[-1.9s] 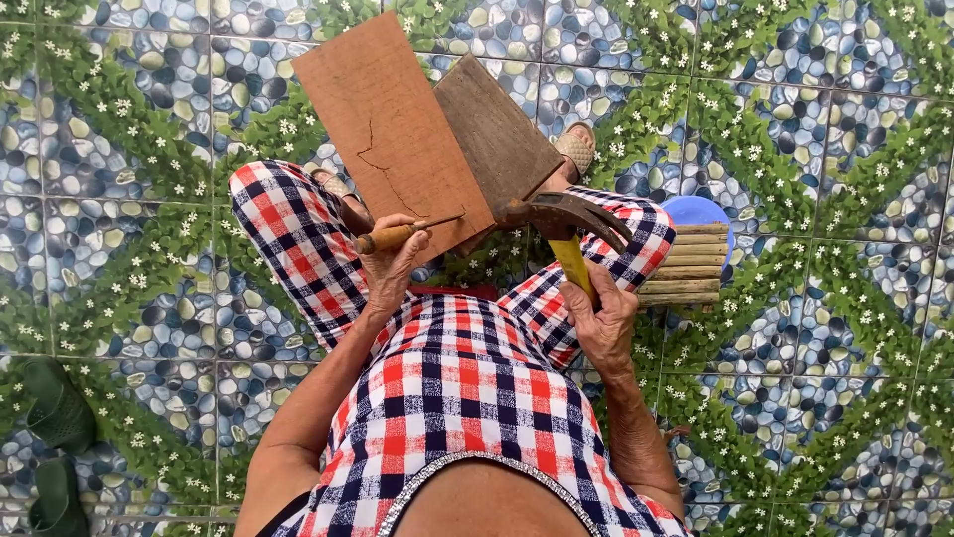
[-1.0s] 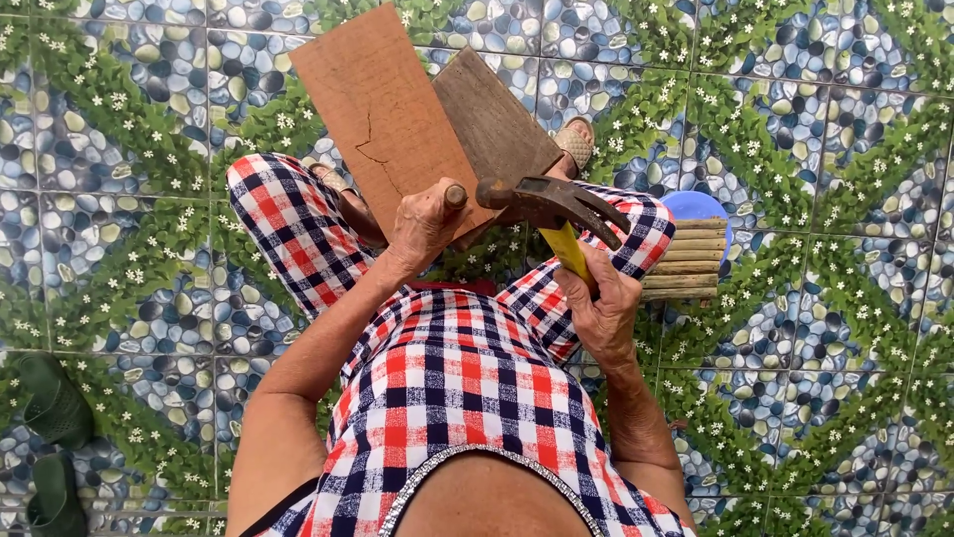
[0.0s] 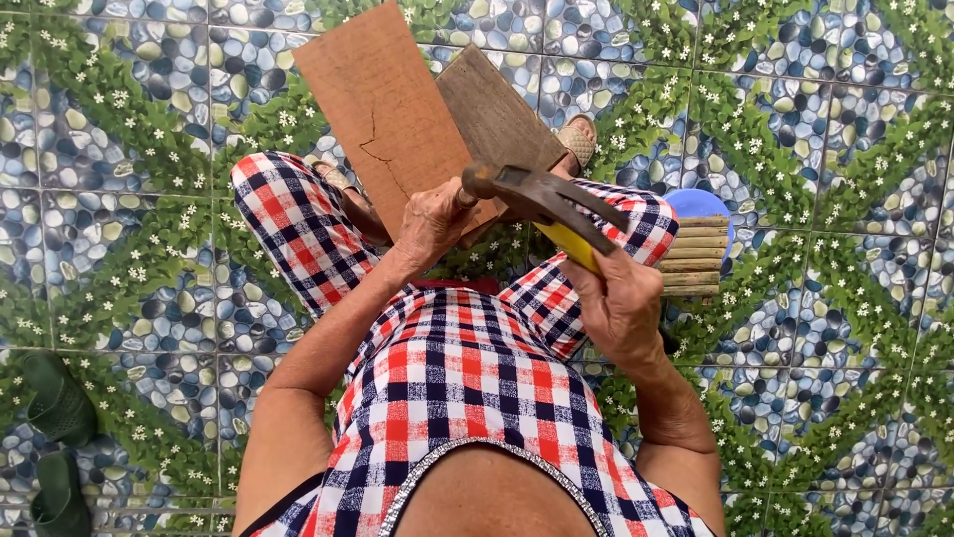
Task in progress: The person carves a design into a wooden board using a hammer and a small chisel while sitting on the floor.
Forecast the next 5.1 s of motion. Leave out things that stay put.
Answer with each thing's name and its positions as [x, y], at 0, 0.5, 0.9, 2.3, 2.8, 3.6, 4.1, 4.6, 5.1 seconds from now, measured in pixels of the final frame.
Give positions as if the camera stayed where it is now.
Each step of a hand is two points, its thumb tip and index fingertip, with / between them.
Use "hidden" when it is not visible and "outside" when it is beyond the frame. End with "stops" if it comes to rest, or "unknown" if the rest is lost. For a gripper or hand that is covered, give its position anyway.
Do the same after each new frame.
claw hammer with yellow handle: [566, 236] [577, 239] [575, 243] [561, 243] [566, 240] [567, 240] [571, 263] [568, 271] [596, 253]
small wooden-handled chisel: [465, 198] [468, 199] [466, 202] [451, 199] [445, 203] [446, 204] [432, 201] [418, 199] [405, 196]
left hand: [476, 199]/[467, 204] [481, 196]/[467, 203] [479, 197]/[469, 205] [473, 198]/[459, 206] [469, 197]/[460, 197] [471, 200]/[461, 204] [486, 200]/[474, 210] [483, 211]/[476, 206] [433, 192]/[420, 188]
right hand: [572, 262]/[574, 241] [580, 269]/[582, 247] [578, 274]/[583, 251] [561, 271]/[561, 259] [566, 266]/[567, 257] [564, 267]/[567, 259] [561, 286]/[563, 273] [562, 294]/[559, 288] [585, 275]/[589, 257]

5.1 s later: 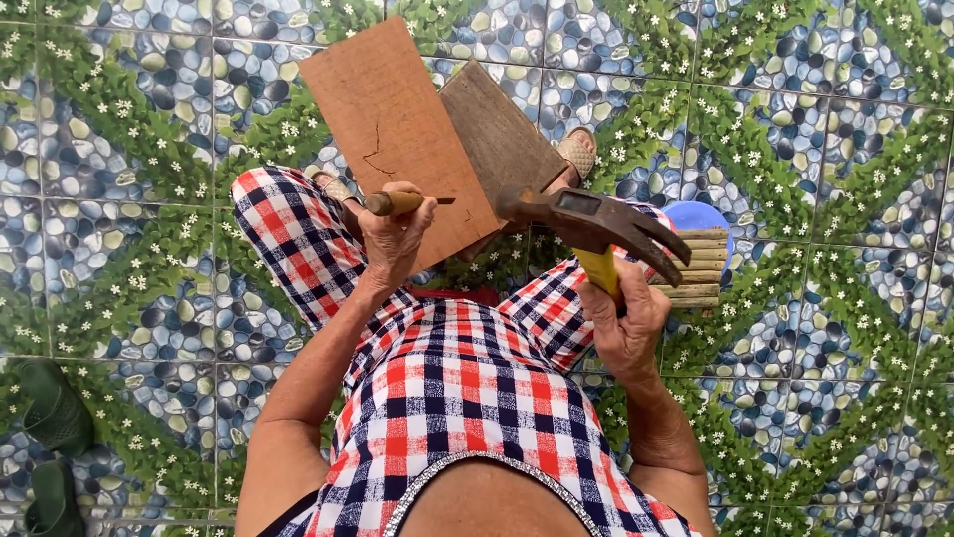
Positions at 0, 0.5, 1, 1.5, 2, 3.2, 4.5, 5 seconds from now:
claw hammer with yellow handle: [593, 260] [578, 257] [574, 252] [561, 263] [566, 267] [556, 283] [599, 265] [608, 268]
small wooden-handled chisel: [404, 201] [429, 213] [400, 202] [392, 220] [390, 230] [392, 255] [397, 235] [416, 232]
left hand: [431, 197]/[419, 194] [454, 209]/[440, 206] [412, 194]/[411, 199] [378, 208]/[391, 212] [378, 218]/[389, 220] [402, 265]/[386, 251] [408, 234]/[401, 224] [443, 232]/[430, 227]
right hand: [582, 282]/[586, 264] [577, 279]/[578, 265] [571, 278]/[567, 269] [554, 291]/[547, 288] [556, 294]/[552, 286] [548, 312]/[543, 303] [583, 289]/[585, 283] [590, 289]/[592, 283]

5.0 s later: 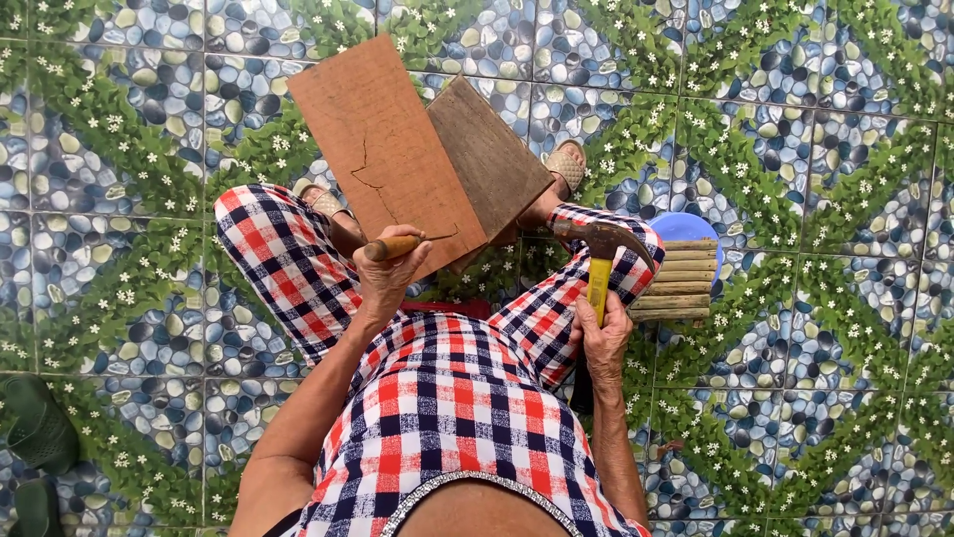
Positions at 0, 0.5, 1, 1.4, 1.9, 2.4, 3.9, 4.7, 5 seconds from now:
claw hammer with yellow handle: [599, 277] [601, 275] [595, 276] [587, 275] [582, 275] stops
small wooden-handled chisel: [408, 243] [423, 261] [432, 289] [431, 283] [421, 270] [415, 268] [412, 253] [417, 257] [419, 258]
left hand: [436, 243]/[423, 238] [445, 245]/[427, 255] [447, 274]/[431, 285] [440, 262]/[429, 275] [437, 258]/[423, 262] [437, 255]/[432, 248] [434, 240]/[427, 237] [440, 244]/[432, 243] [441, 246]/[433, 244]

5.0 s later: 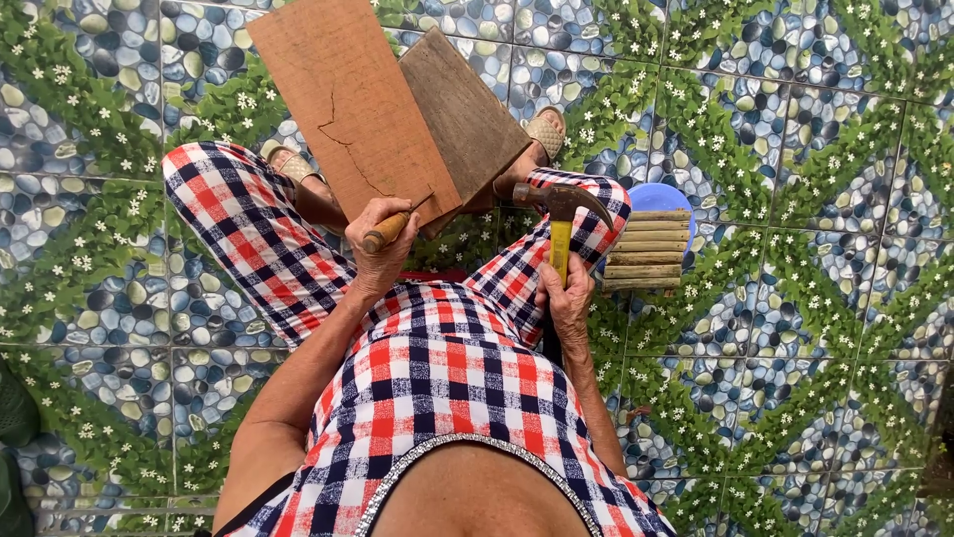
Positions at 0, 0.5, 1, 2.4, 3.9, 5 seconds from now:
claw hammer with yellow handle: [559, 243] [557, 241] [487, 220] [478, 215] [487, 210] [510, 231]
left hand: [419, 212]/[411, 209] [421, 213]/[414, 213] [421, 223]/[417, 221] [419, 232]/[416, 219] [407, 212]/[402, 206] [415, 215]/[421, 201]
right hand: [543, 265]/[544, 258] [541, 263]/[541, 257] [478, 237]/[477, 234] [458, 228]/[452, 171] [480, 245]/[484, 241] [509, 263]/[513, 255]

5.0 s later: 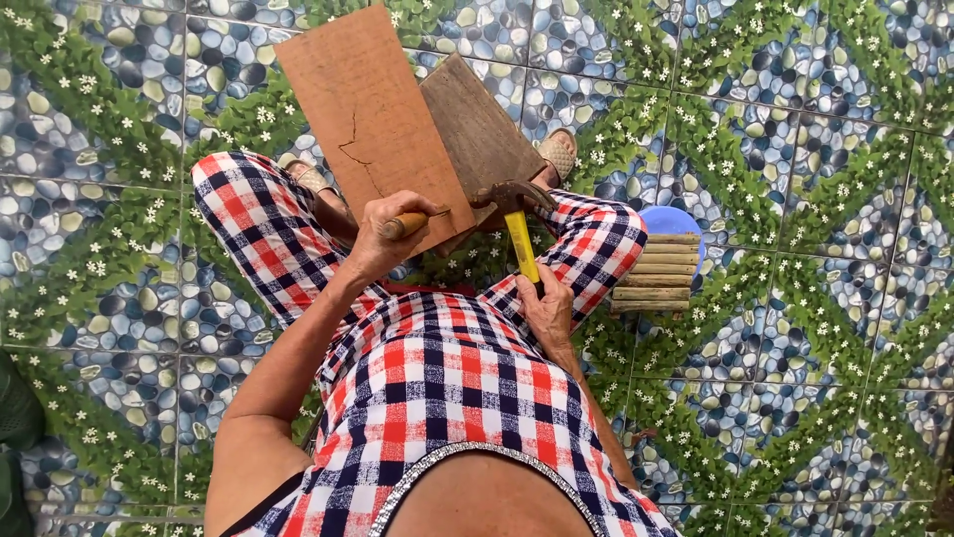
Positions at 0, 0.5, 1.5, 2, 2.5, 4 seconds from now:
claw hammer with yellow handle: [522, 243] [538, 254] stops
small wooden-handled chisel: [413, 222] [382, 199] [402, 215] [408, 218] [407, 217] [401, 218]
left hand: [430, 225]/[437, 212] [408, 204]/[398, 185] [425, 221]/[418, 205] [428, 223]/[423, 208] [427, 222]/[421, 207] [420, 219]/[413, 207]

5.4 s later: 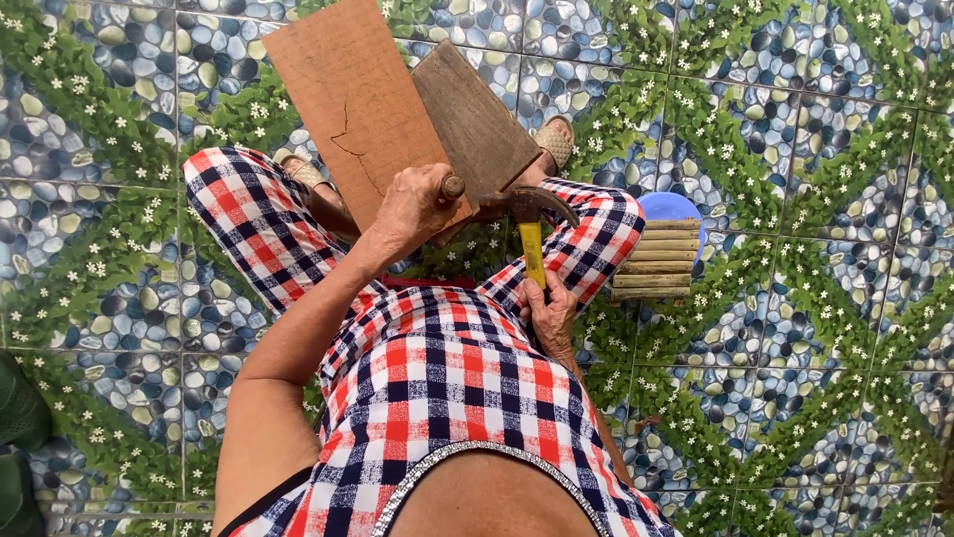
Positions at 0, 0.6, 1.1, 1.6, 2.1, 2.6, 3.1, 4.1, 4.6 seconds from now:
claw hammer with yellow handle: [532, 249] [541, 239] [531, 251] [533, 252] [546, 246] [546, 240] [544, 237] [581, 232] [572, 235]
small wooden-handled chisel: [449, 189] [450, 195] hidden hidden hidden hidden hidden [427, 195] [417, 205]
left hand: [456, 200]/[449, 188] [464, 202]/[448, 194] [457, 205]/[449, 204] [452, 202]/[453, 201] [457, 199]/[452, 202] [462, 204]/[459, 203] [461, 202]/[453, 203] [456, 200]/[435, 203] [446, 200]/[421, 212]
right hand: [528, 278]/[525, 278] [543, 270]/[555, 249] [535, 275]/[544, 254] [538, 275]/[545, 254] [560, 281]/[564, 258] [569, 273]/[569, 251] [568, 274]/[570, 251] [585, 272]/[589, 260] [579, 272]/[583, 260]

